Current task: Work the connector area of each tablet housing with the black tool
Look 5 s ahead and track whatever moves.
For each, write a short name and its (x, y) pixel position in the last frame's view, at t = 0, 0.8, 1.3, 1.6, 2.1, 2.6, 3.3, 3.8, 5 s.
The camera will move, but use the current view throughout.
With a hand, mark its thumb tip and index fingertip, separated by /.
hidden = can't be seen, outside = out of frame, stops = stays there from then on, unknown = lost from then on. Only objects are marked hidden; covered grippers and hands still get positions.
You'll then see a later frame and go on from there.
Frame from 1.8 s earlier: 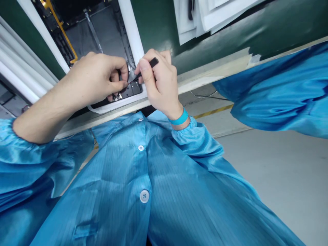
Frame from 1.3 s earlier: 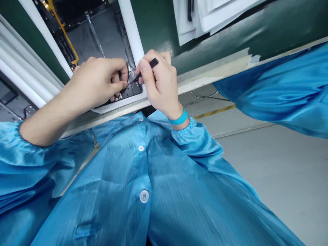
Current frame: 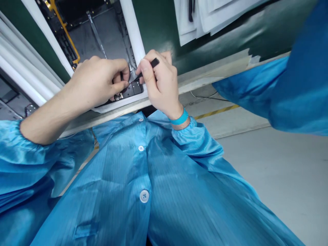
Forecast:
black tweezers: (144, 72) (143, 72) (144, 72) (144, 72) (144, 71) (144, 71) (142, 72) (141, 74) (140, 77)
left hand: (123, 83)/(124, 85) (122, 83)/(126, 85) (122, 83)/(123, 85) (124, 83)/(126, 86) (125, 83)/(123, 86) (123, 83)/(125, 86) (123, 102)/(128, 91) (125, 104)/(132, 85) (127, 102)/(130, 85)
right hand: (143, 61)/(134, 78) (143, 62)/(134, 78) (143, 62)/(134, 77) (144, 62)/(134, 78) (144, 60)/(134, 78) (144, 61)/(135, 78) (141, 61)/(137, 79) (138, 64)/(137, 82) (134, 72)/(134, 84)

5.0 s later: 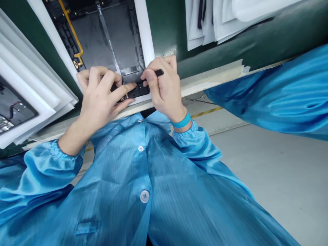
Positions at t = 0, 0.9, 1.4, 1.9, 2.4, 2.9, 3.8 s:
black tweezers: (150, 77) (149, 78) (150, 77) (149, 79) (150, 77) (148, 79) (164, 70)
left hand: (132, 103)/(134, 84) (129, 102)/(134, 88) (129, 104)/(134, 88) (129, 103)/(134, 88) (129, 103)/(133, 88) (129, 104)/(134, 88) (111, 105)/(118, 103)
right hand: (148, 71)/(142, 84) (146, 75)/(138, 85) (147, 73)/(140, 85) (144, 75)/(141, 87) (148, 72)/(140, 84) (143, 77)/(140, 87) (159, 54)/(140, 75)

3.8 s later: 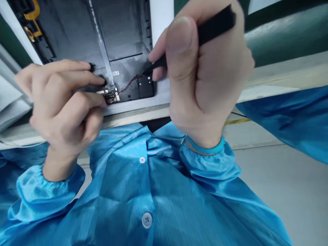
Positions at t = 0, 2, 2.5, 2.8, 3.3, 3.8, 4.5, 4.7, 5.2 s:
black tweezers: (189, 42) hidden hidden hidden hidden hidden (132, 159) hidden (139, 52)
black tablet housing on white sheet: hidden hidden hidden hidden hidden hidden (53, 7) outside outside

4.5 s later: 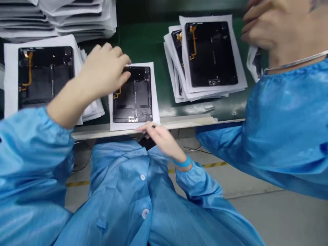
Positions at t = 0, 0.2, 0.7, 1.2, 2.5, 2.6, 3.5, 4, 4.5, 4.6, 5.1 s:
black tweezers: (149, 133) (155, 105) (153, 106) (158, 105) (154, 108) (155, 109) (150, 113) (149, 113) (153, 109) (154, 108) (157, 107)
left hand: (127, 73)/(126, 65) (136, 118)/(136, 113) (137, 121)/(138, 118) (137, 119)/(140, 117) (134, 122)/(139, 120) (134, 122)/(139, 121) (138, 127)/(138, 124) (142, 125)/(137, 123) (134, 122)/(137, 120) (135, 122)/(137, 119) (136, 122)/(142, 116)
right hand: (144, 125)/(133, 132) (151, 101)/(147, 109) (147, 101)/(147, 111) (154, 100)/(149, 109) (149, 105)/(147, 111) (150, 106)/(149, 111) (147, 109)/(143, 116) (146, 110)/(142, 116) (149, 104)/(145, 112) (150, 103)/(147, 112) (156, 102)/(150, 110)

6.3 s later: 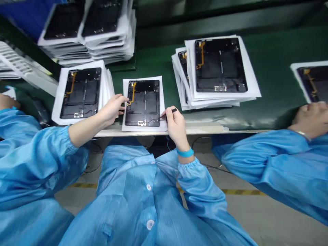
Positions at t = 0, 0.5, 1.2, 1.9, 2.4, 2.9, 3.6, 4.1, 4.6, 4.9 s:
black tweezers: (169, 113) (165, 114) (164, 115) (176, 113) (172, 118) (172, 117) (181, 136) (188, 140) (189, 142) (186, 141)
black tablet housing on white sheet: (143, 103) (143, 103) (143, 103) (143, 103) (141, 102) (67, 93) (69, 88) stops
left hand: (124, 97)/(127, 95) (149, 124)/(152, 119) (151, 124)/(154, 119) (125, 98)/(126, 93) (132, 88)/(132, 90) (54, 69)/(57, 74) (194, 30)/(186, 37) (191, 37)/(185, 37) (200, 34)/(195, 34) (179, 47)/(174, 51)
right hand: (167, 105)/(162, 116) (164, 109)/(160, 116) (162, 110)/(160, 118) (183, 102)/(174, 112) (178, 107)/(170, 113) (177, 108)/(168, 115) (190, 126)/(173, 133) (199, 131)/(179, 138) (200, 131)/(182, 139) (196, 131)/(181, 139)

